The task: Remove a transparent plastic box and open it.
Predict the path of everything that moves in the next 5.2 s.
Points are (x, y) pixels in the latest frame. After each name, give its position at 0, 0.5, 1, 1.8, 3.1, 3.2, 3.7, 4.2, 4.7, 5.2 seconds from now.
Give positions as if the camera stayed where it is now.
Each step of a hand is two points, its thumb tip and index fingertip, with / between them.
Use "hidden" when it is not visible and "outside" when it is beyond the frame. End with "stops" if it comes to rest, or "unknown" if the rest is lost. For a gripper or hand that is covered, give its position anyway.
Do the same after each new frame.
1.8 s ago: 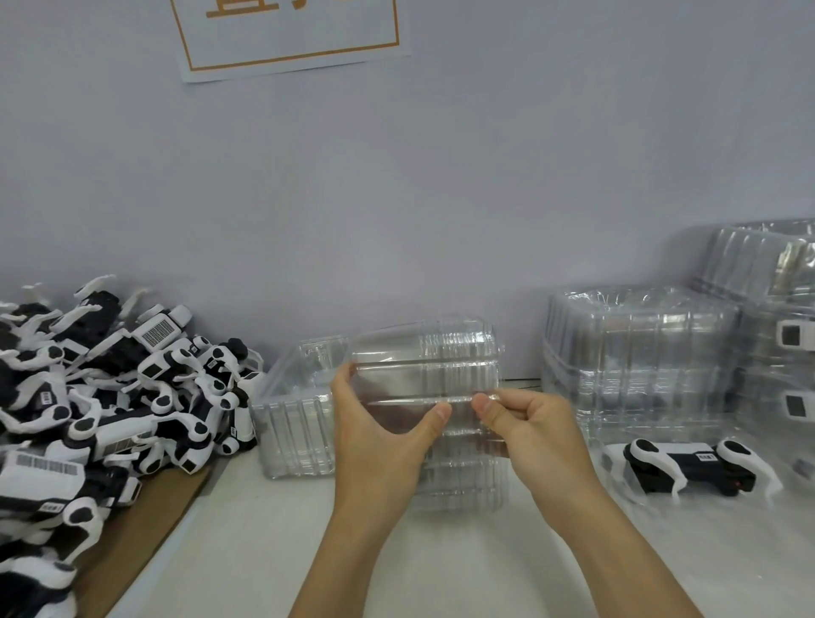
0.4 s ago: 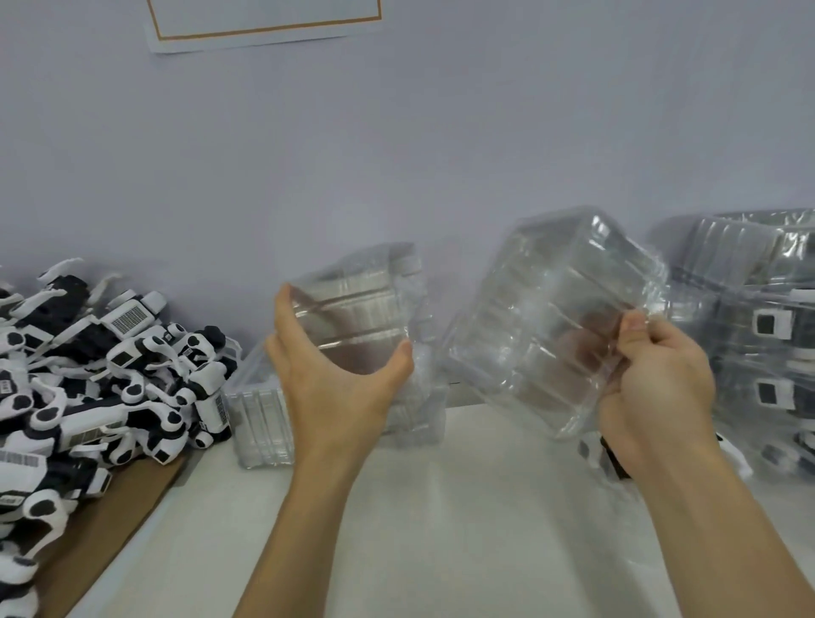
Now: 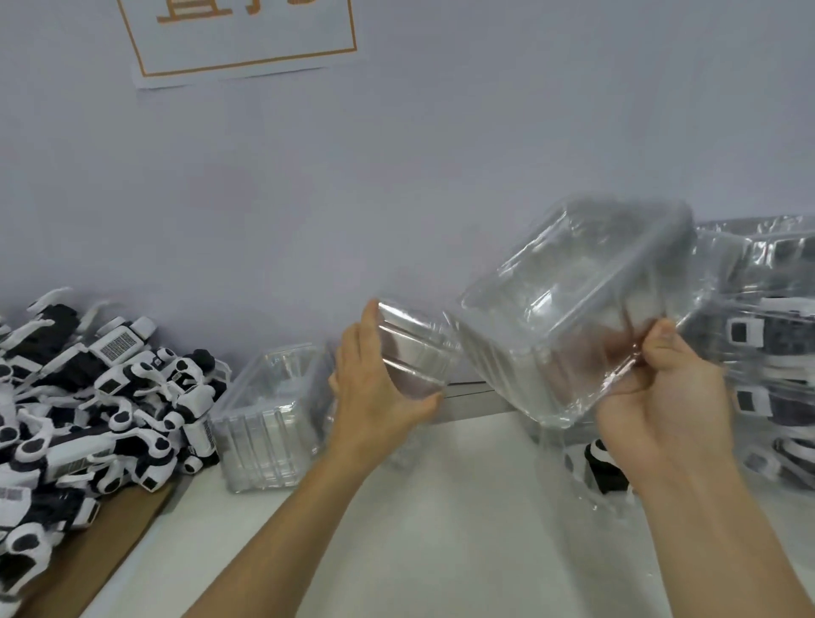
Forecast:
stack of clear plastic trays: (405, 363) (391, 390) (382, 395) (362, 406) stops
stack of clear plastic trays: (579, 310) (527, 323) (447, 361) (392, 489) (402, 473) (398, 455) (357, 451) (396, 455) (391, 456) (400, 437)
single clear plastic tray: hidden hidden hidden hidden hidden hidden hidden (365, 488) (354, 491) (250, 455)
left hand: (445, 392)/(377, 297) (442, 405)/(447, 368) (353, 397)/(401, 413) (264, 465)/(314, 472) (288, 439)/(334, 443) (293, 447)/(329, 432) (311, 447)/(307, 449) (352, 437)/(385, 447) (330, 438)/(353, 461) (165, 440)/(204, 465)
right hand: (630, 327)/(643, 315) (595, 334)/(599, 321) (516, 371)/(503, 356) (497, 450)/(469, 462) (473, 458)/(469, 459) (471, 459)/(468, 466) (464, 447)/(468, 420) (387, 456)/(400, 433) (396, 463)/(411, 421) (432, 439)/(433, 420)

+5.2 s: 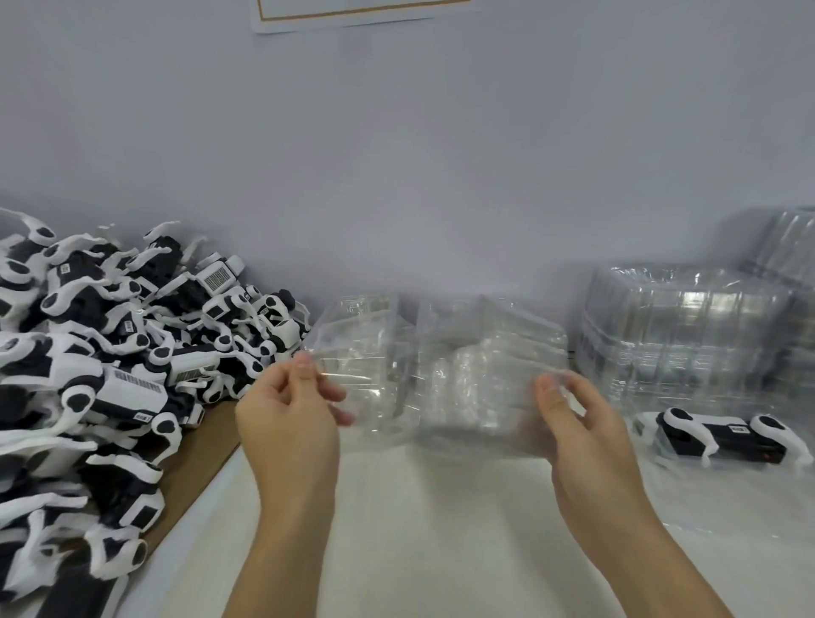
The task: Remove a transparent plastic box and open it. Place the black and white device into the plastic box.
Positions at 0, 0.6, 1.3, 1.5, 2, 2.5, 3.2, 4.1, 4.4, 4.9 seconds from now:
stack of clear plastic trays: (490, 380) (520, 235) (488, 294) (485, 293) (479, 289) stops
single clear plastic tray: (363, 376) (376, 415) (399, 436) (407, 436) (412, 452) (400, 461) (436, 448) (469, 470) stops
black and white robot dog toy: (288, 355) (288, 355) (288, 355) (288, 355) (288, 355) (280, 356) (345, 258) (483, 356) (460, 355) (466, 337)
left hand: (295, 354)/(327, 378) (292, 416)/(317, 438) (347, 411)/(344, 413) (355, 405)/(350, 407) (366, 414)/(371, 423) (363, 417)/(372, 427) (372, 413)/(375, 413) (522, 390)/(458, 299) (454, 341)/(430, 317) (421, 330)/(433, 332)
right hand: (542, 376)/(527, 366) (498, 157)/(518, 185) (404, 266)/(423, 273) (402, 262)/(424, 267) (287, 323)/(282, 309) (268, 331)/(267, 320) (370, 203)/(358, 182) (498, 322)/(495, 297) (467, 323)/(458, 284) (454, 357)/(456, 313)

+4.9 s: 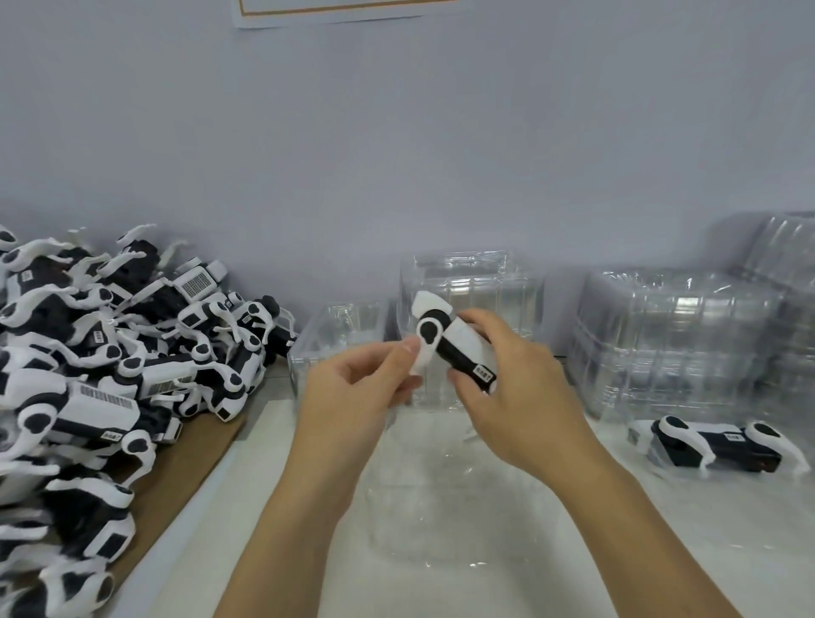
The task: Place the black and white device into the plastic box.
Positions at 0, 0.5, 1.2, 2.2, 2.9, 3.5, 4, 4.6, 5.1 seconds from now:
single clear plastic tray: (452, 499) (455, 497) (456, 497) (454, 498) (455, 503) (454, 497) (453, 497) (463, 487) (463, 486)
black and white robot dog toy: (458, 347) (447, 396) (444, 440) (444, 448) (442, 457) (442, 456) (438, 456) (451, 451) (448, 449)
left hand: (411, 341)/(424, 343) (390, 453)/(391, 400) (394, 457)/(397, 414) (394, 421)/(398, 419) (385, 449)/(398, 419) (386, 451)/(397, 420) (407, 432)/(400, 422) (415, 428)/(402, 416) (420, 435)/(403, 415)
right hand: (446, 368)/(448, 322) (458, 408)/(446, 396) (459, 449)/(447, 443) (452, 455)/(451, 445) (446, 459)/(432, 440) (408, 444)/(412, 426) (397, 452)/(406, 444) (490, 427)/(495, 418) (482, 418)/(490, 416)

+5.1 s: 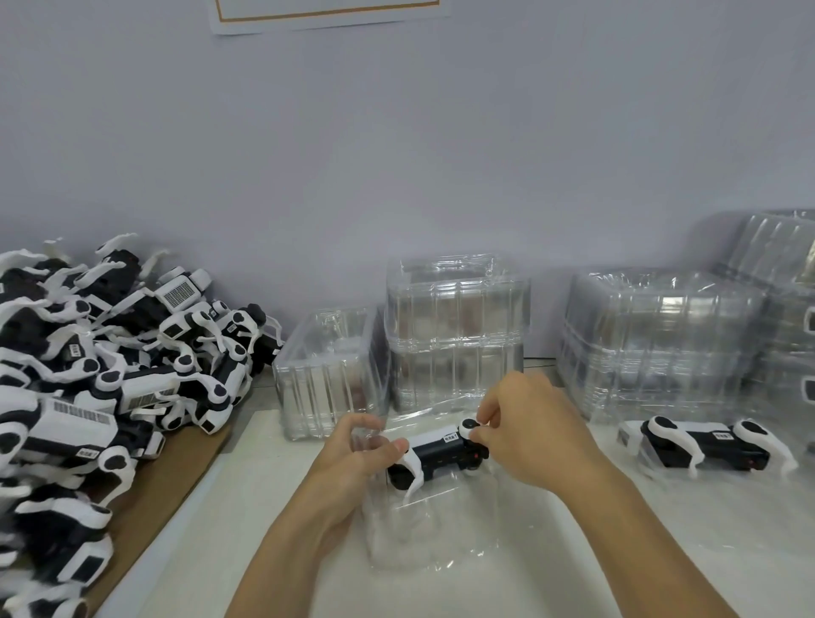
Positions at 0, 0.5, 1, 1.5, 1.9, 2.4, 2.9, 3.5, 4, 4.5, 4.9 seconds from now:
left hand: (408, 443)/(391, 423) (392, 432)/(390, 426) (390, 424)/(391, 408) (380, 430)/(386, 413) (385, 432)/(388, 414) (385, 429)/(388, 412) (385, 433)/(388, 414) (389, 433)/(387, 417) (377, 430)/(383, 413) (370, 430)/(381, 416) (378, 430)/(383, 416)
right hand: (471, 423)/(479, 422) (474, 429)/(482, 429) (399, 457)/(412, 432) (415, 449)/(414, 441) (466, 448)/(433, 422) (386, 460)/(368, 433) (424, 442)/(403, 428) (474, 436)/(466, 428) (469, 419)/(460, 426) (472, 458)/(437, 458) (468, 445)/(420, 463)

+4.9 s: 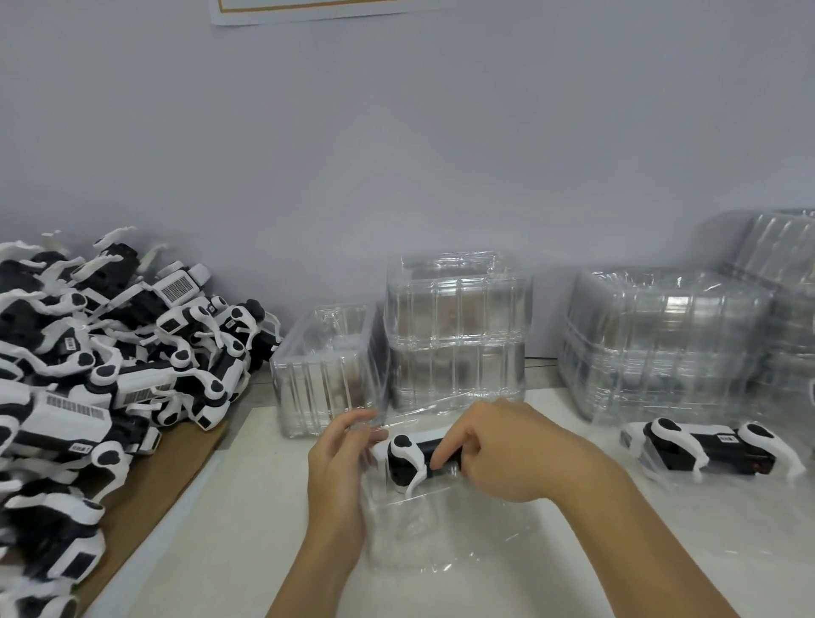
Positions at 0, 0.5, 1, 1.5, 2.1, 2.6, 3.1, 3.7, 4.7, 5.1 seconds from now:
single clear plastic tray: (446, 493) (446, 493) (446, 490) (447, 488) (442, 482) (454, 484) (449, 480) (460, 352) (353, 317) (354, 321)
black and white robot dog toy: (436, 456) (436, 456) (435, 454) (436, 452) (430, 444) (443, 445) (434, 449) (438, 332) (380, 302) (375, 301)
left hand: (376, 428)/(381, 414) (372, 430)/(380, 415) (377, 427)/(381, 414) (376, 425)/(382, 411) (382, 408)/(392, 388) (495, 487)/(465, 401) (468, 502)/(442, 426) (471, 414)/(437, 327) (310, 291)/(372, 300) (280, 302)/(349, 308)
right hand: (467, 445)/(418, 463) (463, 450)/(410, 464) (446, 420)/(426, 427) (442, 414)/(415, 407) (405, 422)/(396, 406) (473, 406)/(458, 396) (475, 404)/(453, 404) (529, 302)/(499, 296) (426, 334)/(415, 312) (406, 353)/(395, 325)

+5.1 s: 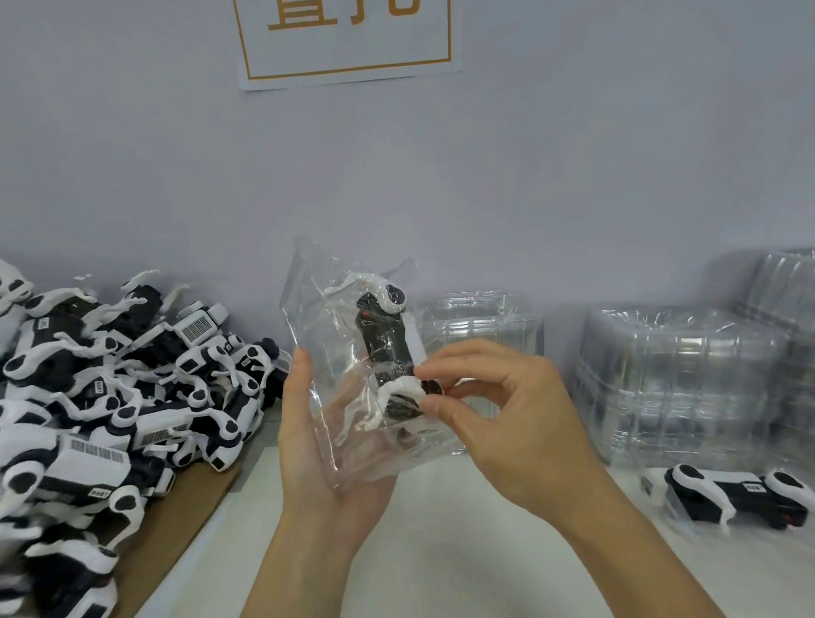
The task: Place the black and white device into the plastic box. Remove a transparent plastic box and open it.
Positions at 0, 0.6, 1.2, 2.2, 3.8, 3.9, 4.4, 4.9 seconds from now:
single clear plastic tray: (369, 367) (392, 370) (417, 386) (496, 400) (674, 462) (676, 463) (664, 446) hidden
black and white robot dog toy: (390, 349) (416, 357) (445, 372) (480, 395) (683, 439) (680, 436) (677, 425) hidden
left hand: (299, 352)/(364, 353) (340, 344)/(406, 350) (374, 354)/(438, 367) (524, 403)/(500, 379) (643, 399)/(623, 391) (652, 408)/(637, 415) unknown
right hand: (420, 401)/(410, 374) (451, 377)/(443, 372) (466, 340)/(469, 310) (631, 372)/(593, 357) (726, 371)/(698, 335) (719, 390)/(691, 356) unknown

